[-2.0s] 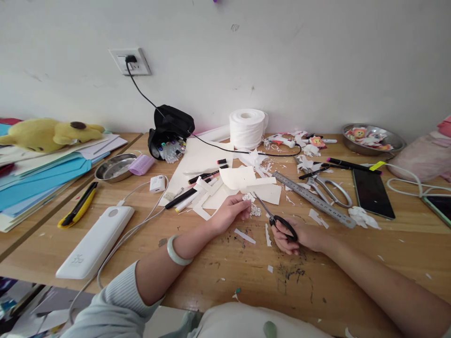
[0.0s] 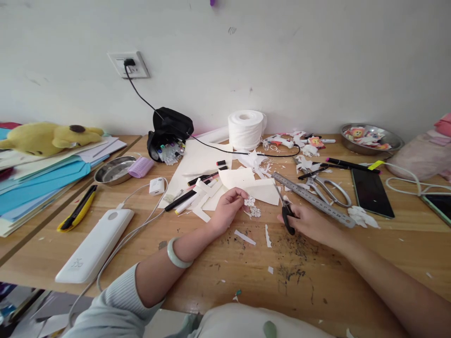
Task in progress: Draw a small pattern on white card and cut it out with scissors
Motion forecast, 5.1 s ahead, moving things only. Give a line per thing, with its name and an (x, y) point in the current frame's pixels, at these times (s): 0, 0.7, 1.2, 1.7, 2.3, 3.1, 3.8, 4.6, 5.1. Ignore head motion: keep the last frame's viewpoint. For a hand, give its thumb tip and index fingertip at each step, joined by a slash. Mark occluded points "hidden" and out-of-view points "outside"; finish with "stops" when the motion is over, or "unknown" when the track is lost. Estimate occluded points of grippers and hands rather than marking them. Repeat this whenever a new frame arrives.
small black-handled scissors: (285, 210) (273, 221) (276, 223) (276, 224) (275, 223) (275, 223) (290, 214) (296, 208) (296, 208)
left hand: (248, 197)/(246, 198) (256, 201)/(247, 201) (259, 203)/(253, 207) (262, 206)/(257, 213) (260, 206)/(255, 212) (258, 205)/(253, 208) (251, 206)/(252, 210) (246, 196)/(245, 204) (252, 199)/(248, 202)
right hand: (276, 219)/(287, 224) (274, 218)/(279, 238) (273, 220)/(279, 239) (273, 220)/(280, 239) (272, 221)/(281, 239) (271, 223)/(282, 240) (288, 210)/(289, 217) (260, 221)/(254, 213) (258, 215)/(253, 209)

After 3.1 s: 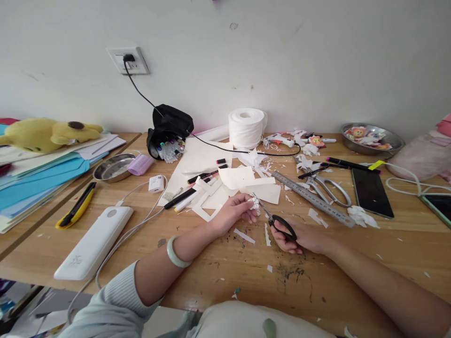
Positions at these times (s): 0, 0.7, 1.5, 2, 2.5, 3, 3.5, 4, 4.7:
small black-handled scissors: (275, 222) (290, 212) (296, 207) stops
left hand: (258, 203)/(252, 207) (251, 204)/(252, 208) (246, 194)/(244, 202) (252, 197)/(248, 201) (252, 202)/(249, 202) (247, 207)/(254, 201) (251, 210)/(256, 206) (248, 211)/(255, 205) (254, 213)/(257, 213)
right hand: (271, 221)/(281, 238) (288, 209)/(289, 216) (259, 219)/(253, 212) (258, 214)/(253, 207) (258, 216)/(256, 208) (258, 214)/(256, 206) (259, 214)/(256, 207) (259, 214)/(255, 208) (252, 158)/(255, 162)

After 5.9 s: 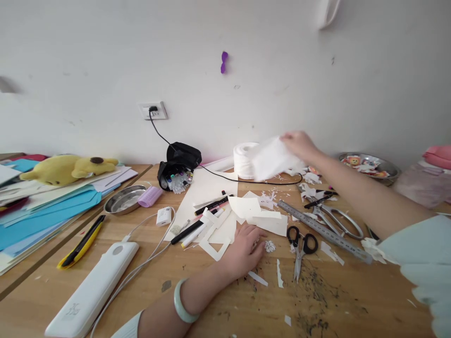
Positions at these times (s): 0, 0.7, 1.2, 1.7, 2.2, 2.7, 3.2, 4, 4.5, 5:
white tissue sheet: (271, 158) (275, 234) (223, 194) (199, 210) stops
ragged white tissue scrap: (311, 192) (311, 192) (311, 192) (300, 187) (283, 274) (277, 246) (282, 250) (296, 207) (329, 195) (329, 195)
small white tissue piece: hidden hidden hidden hidden hidden hidden hidden (279, 255) (257, 227) (254, 228)
left hand: (262, 243)/(268, 240) (254, 229)/(277, 232) (208, 194)/(203, 189) unknown
right hand: (282, 135)/(280, 143) (288, 254)/(280, 258) (303, 202)/(313, 209) (305, 186)/(305, 190) (279, 251)/(276, 248) (285, 257)/(296, 275) (283, 256)/(276, 249) (314, 195)/(307, 205) (279, 239)/(277, 235) (269, 249)/(272, 247)

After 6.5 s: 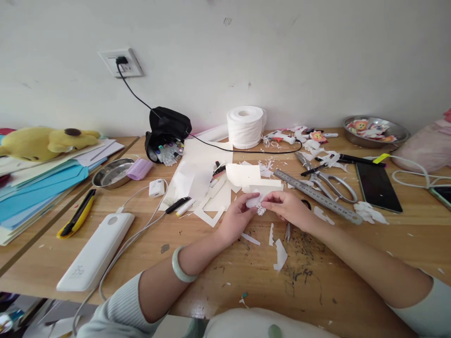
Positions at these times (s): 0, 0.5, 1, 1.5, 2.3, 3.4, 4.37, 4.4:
small black-handled scissors: (290, 226) (290, 226) (290, 226) (290, 226) (290, 226) (293, 213) stops
large silver scissors: (328, 182) (328, 182) (328, 182) (328, 182) (328, 182) (328, 182) (322, 175) (323, 173)
right hand: (261, 203)/(263, 206) (262, 203)/(259, 206) (261, 203)/(258, 204) (262, 203)/(258, 204) (260, 205)/(259, 196) (305, 208)/(287, 204) (319, 184)/(327, 188) (321, 182)/(329, 187)

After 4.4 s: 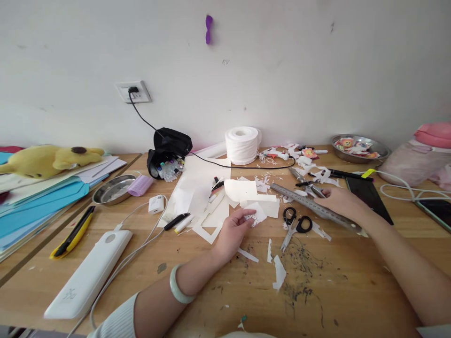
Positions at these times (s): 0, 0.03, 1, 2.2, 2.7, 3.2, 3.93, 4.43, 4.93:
large silver scissors: (314, 189) (314, 188) (298, 196) (275, 237) stops
small patterned card cutout: (249, 218) (249, 218) (249, 217) (224, 192) (222, 192) (229, 196) (235, 202) stops
small white tissue piece: (256, 213) (256, 213) (256, 212) (223, 186) (222, 186) (229, 191) (234, 198) stops
left hand: (255, 220)/(256, 213) (255, 220)/(256, 213) (255, 220)/(256, 212) (224, 192)/(223, 184) (222, 190)/(219, 182) (232, 197)/(230, 187) (237, 203)/(232, 189) stops
right hand: (312, 198)/(321, 202) (314, 196)/(322, 200) (299, 208)/(298, 207) (277, 257)/(267, 252) (282, 254)/(267, 250) (281, 251)/(269, 252) (284, 252)/(268, 250) (286, 251)/(268, 250) (289, 254)/(270, 251)

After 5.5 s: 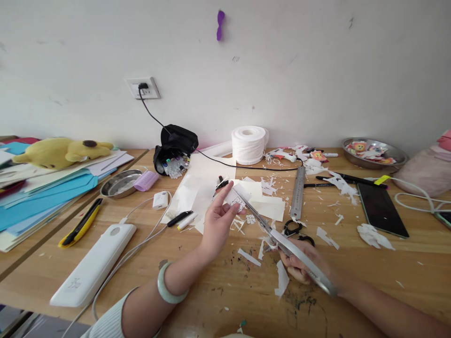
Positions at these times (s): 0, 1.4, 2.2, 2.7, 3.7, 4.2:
left hand: (239, 204)/(230, 182) (240, 201)/(234, 200) (245, 205)/(243, 201) (245, 204)/(243, 202) (242, 202)/(240, 201) (242, 202)/(237, 199)
right hand: (291, 261)/(273, 255) (289, 256)/(275, 254) (294, 259)/(276, 254) (284, 254)/(275, 252) stops

